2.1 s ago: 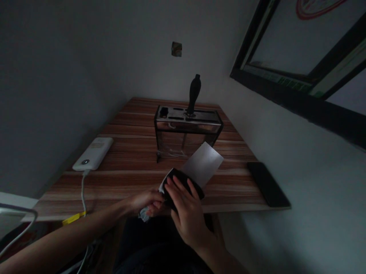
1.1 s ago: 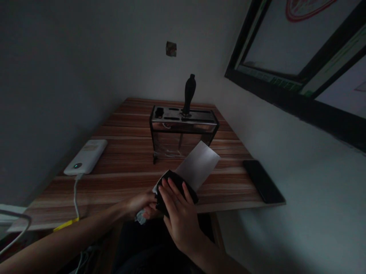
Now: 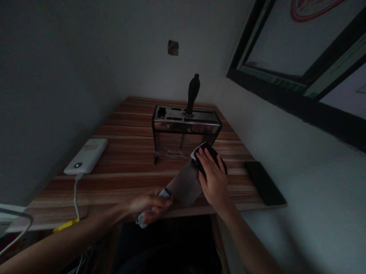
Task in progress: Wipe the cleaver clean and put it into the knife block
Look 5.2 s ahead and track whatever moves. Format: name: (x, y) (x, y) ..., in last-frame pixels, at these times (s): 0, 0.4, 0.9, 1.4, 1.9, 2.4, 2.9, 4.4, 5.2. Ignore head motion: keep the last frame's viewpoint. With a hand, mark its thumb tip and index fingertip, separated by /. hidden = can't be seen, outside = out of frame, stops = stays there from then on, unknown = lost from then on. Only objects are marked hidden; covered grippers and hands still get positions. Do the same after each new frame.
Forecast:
steel cleaver with patterned handle: (183, 184) (184, 184) (181, 185) (189, 175) (190, 176) (191, 171) (182, 186) (194, 167) (189, 176)
black and white cloth: (209, 158) (213, 153) (203, 163) (180, 191) (179, 192) (187, 183) (205, 165) (192, 179) (179, 192)
left hand: (170, 204)/(164, 205) (170, 205)/(165, 205) (170, 202)/(166, 202) (163, 206)/(151, 208) (163, 207)/(149, 207) (168, 202)/(155, 205) (168, 204)/(165, 203) (169, 202)/(160, 206) (163, 205)/(149, 207)
right hand: (203, 171)/(197, 152) (210, 166)/(205, 148) (197, 178)/(190, 160) (173, 218)/(163, 189) (174, 219)/(165, 188) (181, 203)/(172, 179) (200, 179)/(194, 159) (186, 198)/(177, 175) (172, 217)/(164, 188)

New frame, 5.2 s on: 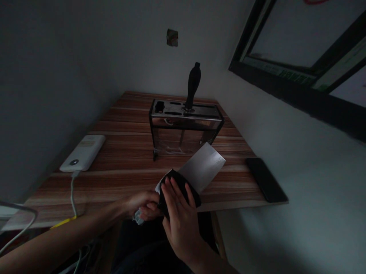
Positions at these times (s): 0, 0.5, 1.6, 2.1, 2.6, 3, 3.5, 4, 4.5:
steel cleaver with patterned handle: (189, 174) (189, 172) (190, 172) (180, 185) (182, 182) (182, 183) (177, 184) (189, 173) (188, 174)
black and white cloth: (178, 190) (180, 187) (184, 188) (200, 169) (211, 153) (211, 153) (196, 170) (179, 189) (179, 190)
left hand: (162, 204)/(148, 205) (164, 199)/(148, 202) (166, 202)/(150, 204) (167, 202)/(163, 201) (168, 202)/(163, 202) (168, 201)/(162, 202) (168, 201)/(165, 200) (163, 203)/(149, 205) (163, 204)/(149, 205)
right hand: (171, 215)/(162, 186) (175, 210)/(167, 181) (182, 211)/(169, 183) (196, 187)/(190, 164) (210, 166)/(205, 147) (209, 165)/(204, 148) (191, 187)/(184, 166) (171, 214)/(161, 188) (172, 215)/(162, 186)

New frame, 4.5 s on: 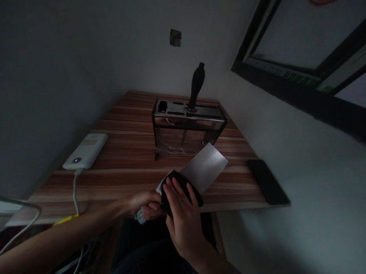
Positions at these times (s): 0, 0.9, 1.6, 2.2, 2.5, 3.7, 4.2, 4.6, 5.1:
steel cleaver with patterned handle: (190, 174) (181, 185) (184, 183) (182, 184) (194, 169) (192, 169) (181, 185) stops
black and white cloth: (181, 190) (202, 168) (214, 152) (204, 165) (187, 183) (186, 184) (202, 166) (212, 154) (212, 153)
left hand: (165, 204)/(151, 205) (170, 203)/(167, 202) (169, 203)/(163, 202) (169, 201)/(164, 201) (168, 201)/(155, 204) (169, 202)/(154, 204) (170, 202)/(167, 200) (170, 202)/(167, 200) (169, 203)/(163, 202)
right hand: (173, 215)/(164, 185) (196, 183)/(189, 162) (213, 163)/(210, 144) (198, 180)/(192, 160) (180, 204)/(170, 179) (181, 204)/(170, 179) (197, 180)/(189, 160) (208, 166)/(203, 150) (210, 164)/(206, 147)

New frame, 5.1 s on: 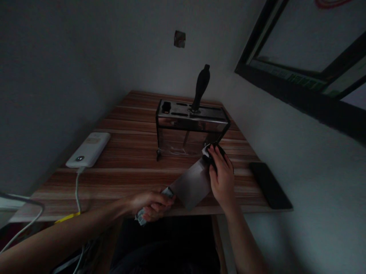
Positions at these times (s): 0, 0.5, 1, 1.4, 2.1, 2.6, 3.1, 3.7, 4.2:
steel cleaver with patterned handle: (185, 185) (179, 186) (193, 176) (193, 175) (180, 187) (186, 186) (188, 185) (190, 185) (180, 172)
black and white cloth: (214, 155) (198, 175) (183, 192) (185, 192) (201, 175) (214, 162) (218, 157) (237, 162) (225, 151)
left hand: (171, 204)/(164, 203) (172, 201)/(158, 204) (167, 205)/(151, 206) (167, 204)/(151, 204) (172, 204)/(166, 203) (171, 204)/(166, 202) (172, 201)/(161, 203) (170, 206)/(165, 207) (152, 202)/(141, 200)
right hand: (213, 165)/(209, 148) (191, 192)/(185, 169) (176, 216)/(168, 186) (178, 214)/(167, 186) (196, 192)/(187, 170) (209, 174)/(204, 156) (219, 167)/(217, 151) (246, 163)/(245, 157) (232, 147)/(229, 141)

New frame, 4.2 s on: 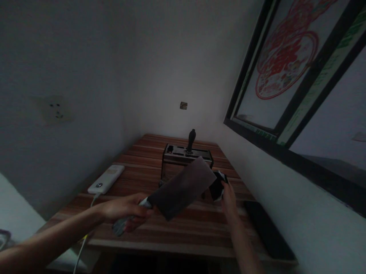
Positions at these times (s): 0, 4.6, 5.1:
steel cleaver with patterned handle: (174, 194) hidden (212, 133)
right hand: (222, 182)/(220, 177) (214, 183)/(212, 178) (215, 183)/(213, 178)

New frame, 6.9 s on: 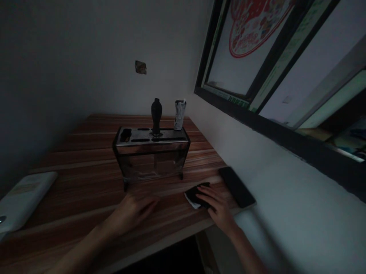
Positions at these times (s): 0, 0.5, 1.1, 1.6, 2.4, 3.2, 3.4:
steel cleaver with patterned handle: (179, 122) (179, 122) (179, 122) (179, 122) (178, 122) (194, 114) (206, 115)
black and white cloth: (197, 196) (200, 201) (202, 203) stops
clear knife block with steel top: (153, 155) (153, 155) (153, 155) (154, 158) (155, 157) (166, 151) (177, 152)
left hand: (154, 203)/(160, 203) (157, 210)/(164, 209) (110, 177)/(116, 174) (121, 167)/(122, 139) (124, 164)/(125, 139) (137, 158)/(135, 134) (149, 157)/(145, 134)
right hand: (211, 208)/(195, 196) (206, 216)/(197, 201) (210, 192)/(206, 179) (187, 158)/(186, 134) (184, 156)/(180, 138) (195, 149)/(190, 136) (204, 150)/(199, 137)

